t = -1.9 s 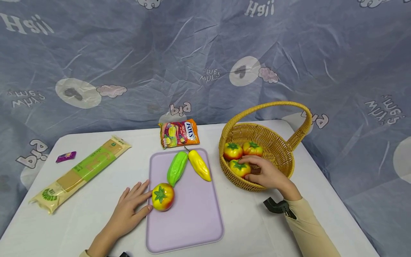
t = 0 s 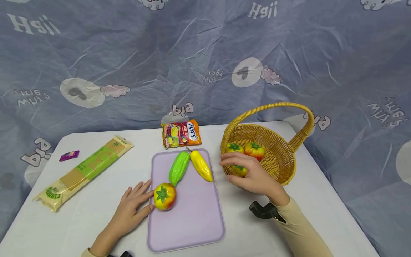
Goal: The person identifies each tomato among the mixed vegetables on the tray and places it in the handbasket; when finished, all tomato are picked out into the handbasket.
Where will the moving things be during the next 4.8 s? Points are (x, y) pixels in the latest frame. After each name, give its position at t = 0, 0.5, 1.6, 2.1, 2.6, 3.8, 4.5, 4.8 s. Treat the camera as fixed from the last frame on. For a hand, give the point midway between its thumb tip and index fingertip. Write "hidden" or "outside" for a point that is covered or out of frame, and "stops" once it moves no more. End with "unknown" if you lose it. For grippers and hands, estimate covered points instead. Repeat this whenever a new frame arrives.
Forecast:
right hand: (228, 172) (193, 188) (167, 199) (169, 207) (172, 210) (171, 207) (170, 206) (175, 202)

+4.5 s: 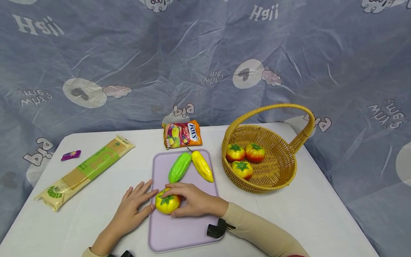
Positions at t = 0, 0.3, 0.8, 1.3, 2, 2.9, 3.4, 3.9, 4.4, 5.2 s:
yellow-red tomato with green top: (168, 201) (173, 197) (200, 189) (233, 182) (261, 167) (265, 166) (264, 167) stops
right hand: (171, 206) (176, 202) (204, 194) (238, 187) (268, 170) stops

